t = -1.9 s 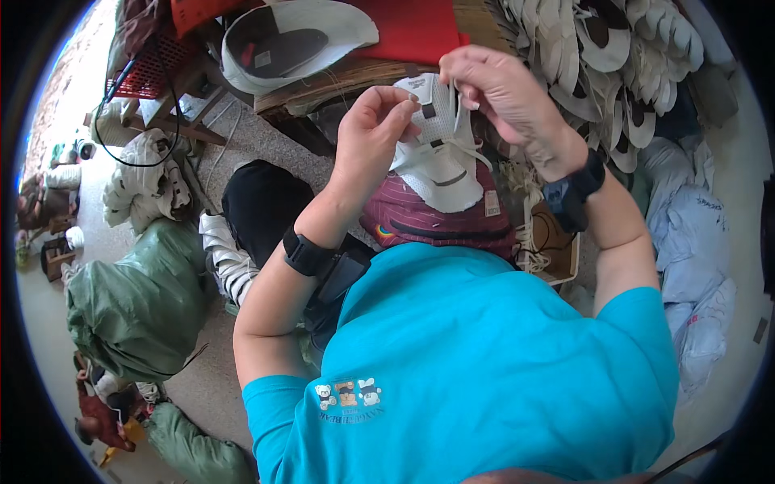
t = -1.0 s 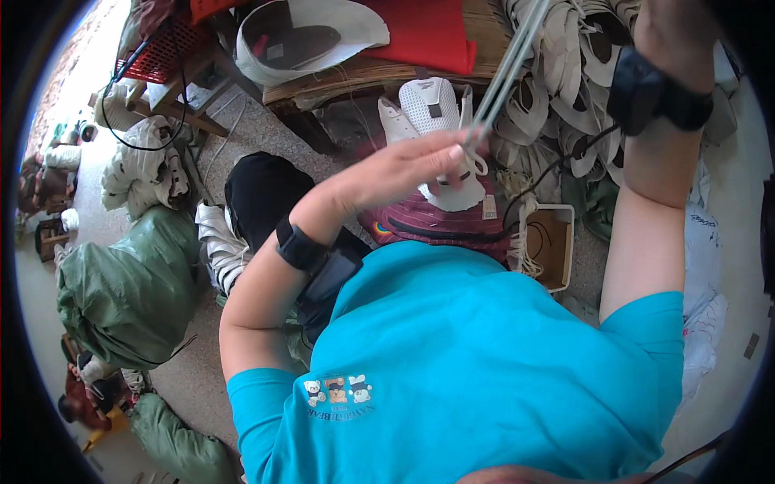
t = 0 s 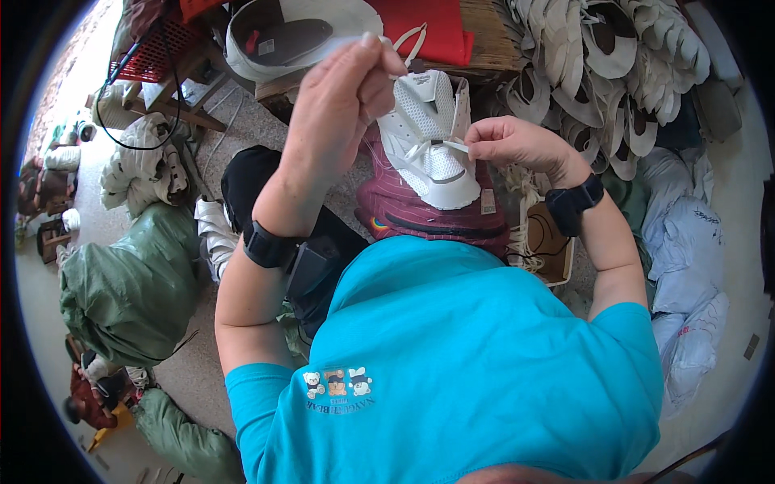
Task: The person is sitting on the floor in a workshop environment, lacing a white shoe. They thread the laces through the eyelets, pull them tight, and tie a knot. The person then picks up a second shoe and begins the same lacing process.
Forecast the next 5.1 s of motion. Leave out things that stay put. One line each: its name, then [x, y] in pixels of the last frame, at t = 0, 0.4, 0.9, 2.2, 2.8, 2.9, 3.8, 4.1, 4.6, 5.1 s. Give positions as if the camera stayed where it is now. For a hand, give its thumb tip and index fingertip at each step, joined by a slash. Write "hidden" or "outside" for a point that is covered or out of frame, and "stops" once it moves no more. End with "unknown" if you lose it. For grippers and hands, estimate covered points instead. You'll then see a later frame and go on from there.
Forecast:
white shoelace: [431, 140] [401, 102] [389, 96] [421, 128] [427, 135] [431, 136] [428, 137] [442, 141] [432, 140] [434, 140]
left hand: [364, 37]/[399, 65] outside [196, 28]/[221, 28] [126, 187]/[127, 181] [364, 116]/[380, 119] [388, 127]/[401, 134] [402, 138]/[389, 147] [408, 147]/[403, 150] [410, 145]/[413, 124] [416, 127]/[406, 124]
right hand: [471, 151]/[469, 155] [455, 129]/[447, 134] [409, 91]/[388, 89] [633, 47]/[627, 37] [482, 111]/[471, 109] [468, 124]/[460, 126] [463, 133]/[471, 125] [476, 125]/[461, 106] [479, 128]/[468, 108] [456, 120]/[466, 113]

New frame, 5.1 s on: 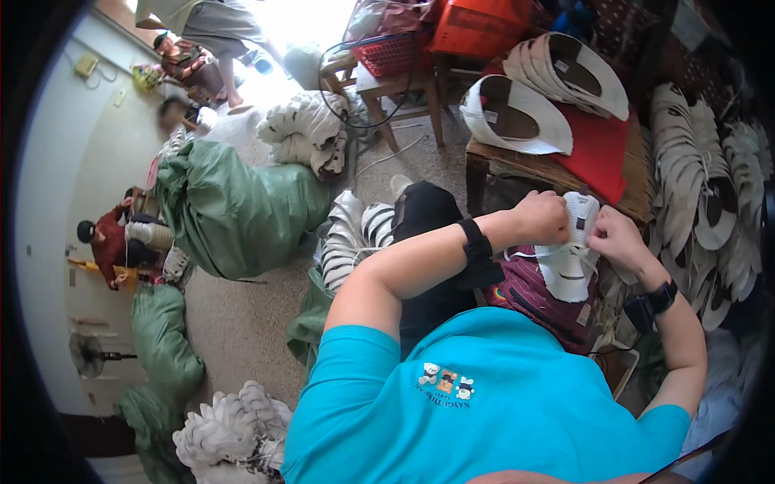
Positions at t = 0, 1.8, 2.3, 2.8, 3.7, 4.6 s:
white shoelace: [569, 250] hidden hidden [594, 222] [576, 226] [579, 233]
left hand: [562, 235]/[555, 230] [546, 222]/[538, 219] [554, 235]/[550, 230] [579, 153]/[593, 168] [513, 135]/[533, 153] [408, 117]/[423, 124]

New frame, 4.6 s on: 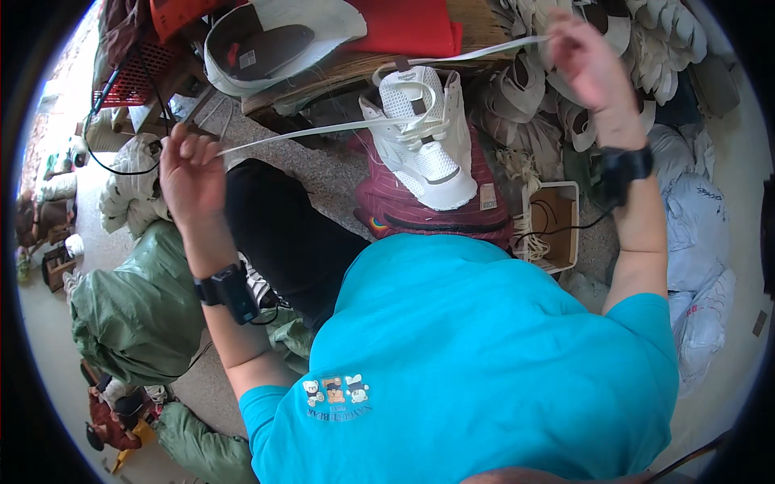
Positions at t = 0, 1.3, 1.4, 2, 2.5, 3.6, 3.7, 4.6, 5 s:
white shoelace: [421, 120] [419, 131] [420, 132] [425, 130] [424, 128] [425, 130] [425, 130] [424, 129] [406, 134]
left hand: [165, 137]/[180, 132] [380, 138]/[389, 150] [380, 139]/[388, 151] [386, 131]/[393, 112] [395, 126]/[382, 130] [396, 121]/[396, 115] [398, 121]/[399, 114] [406, 116]/[401, 107] [373, 112]/[367, 110]
right hand: [566, 25]/[555, 15] [454, 119]/[448, 103] [454, 120]/[447, 102] [461, 107]/[450, 98] [441, 110]/[457, 109] [444, 101]/[442, 92] [445, 101]/[443, 92] [431, 98]/[430, 87] [414, 107]/[405, 98]

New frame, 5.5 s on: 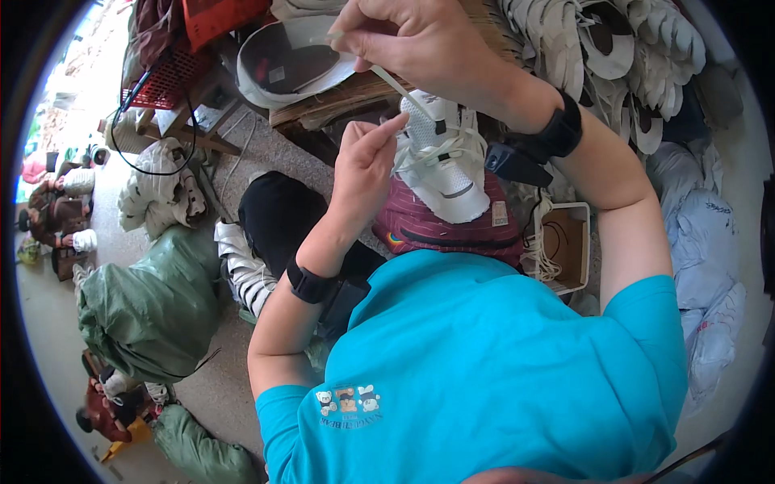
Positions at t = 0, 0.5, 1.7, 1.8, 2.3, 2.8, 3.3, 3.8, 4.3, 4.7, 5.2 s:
left hand: [395, 137]/[405, 115] [412, 135]/[406, 131] [423, 132]/[418, 122] [420, 143]/[415, 130] [437, 153]/[422, 152] [389, 135]/[389, 131] [417, 122]/[414, 107] [375, 134]/[375, 127] [280, 129]/[279, 117] [423, 145]/[416, 134] [427, 146]/[418, 146]
right hand: [347, 36]/[351, 33] [389, 22]/[392, 19] [463, 118]/[468, 116] [484, 91]/[487, 88] [491, 66]/[488, 73] [638, 51]/[633, 49] [458, 150]/[460, 140] [469, 153]/[469, 159] [471, 118]/[467, 109] [457, 119]/[458, 106] [452, 135]/[448, 120]

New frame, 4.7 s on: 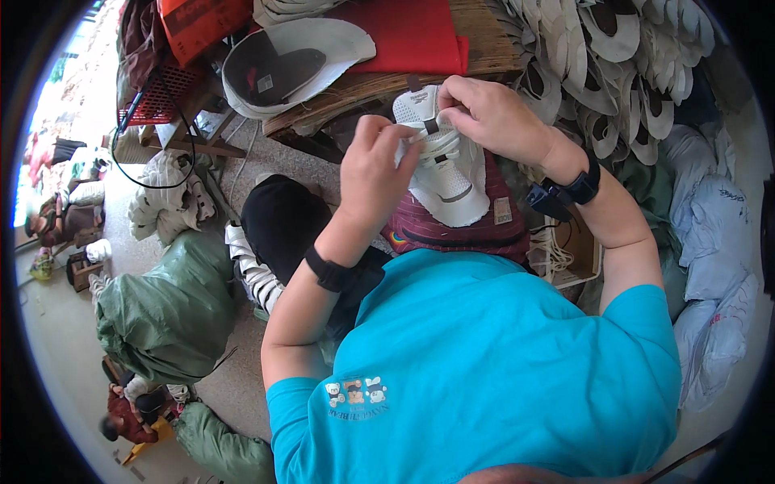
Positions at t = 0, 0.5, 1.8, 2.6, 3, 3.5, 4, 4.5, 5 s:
left hand: [417, 146]/[409, 135] [421, 147]/[412, 147] [402, 139]/[401, 130] [403, 153]/[407, 139] [380, 164]/[387, 147] [387, 117]/[407, 123] [325, 168]/[321, 168] [323, 146]/[330, 139] [264, 163]/[266, 149]
right hand: [450, 116]/[450, 103] [446, 133]/[440, 119] [451, 118]/[458, 112] [455, 123]/[458, 114] [448, 121]/[456, 116] [452, 119]/[454, 115] [478, 116]/[481, 116] [486, 153]/[483, 150] [525, 73]/[513, 65]

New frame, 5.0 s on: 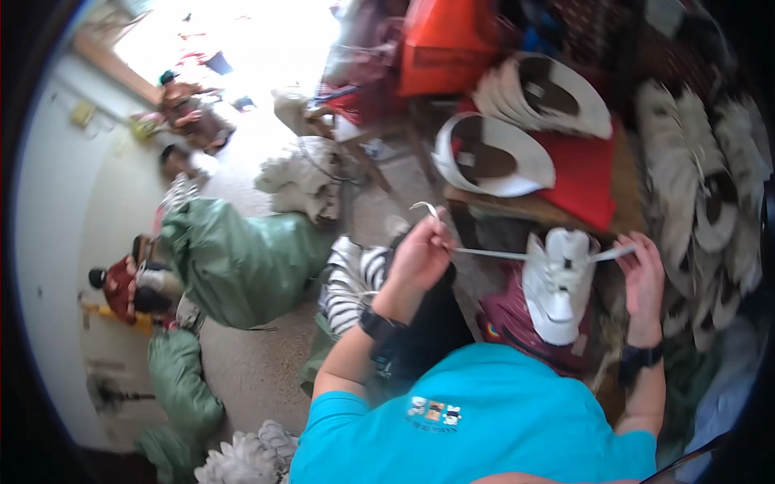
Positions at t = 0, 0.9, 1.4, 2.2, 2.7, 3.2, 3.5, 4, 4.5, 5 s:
left hand: [436, 220]/[442, 210] [412, 230]/[411, 214] [524, 243]/[529, 246] [531, 261]/[533, 272] [530, 260]/[529, 271] [536, 255]/[544, 236] [542, 258]/[536, 251] [550, 251]/[541, 256] [574, 238]/[567, 249] [565, 210]/[569, 218]
right hand: [640, 245]/[635, 235] [701, 257]/[700, 244] [601, 256]/[598, 255] [590, 269]/[590, 274] [589, 269]/[590, 258] [601, 261]/[597, 254] [596, 266]/[598, 258] [590, 245]/[592, 254] [592, 256]/[595, 256] [580, 244]/[580, 244]

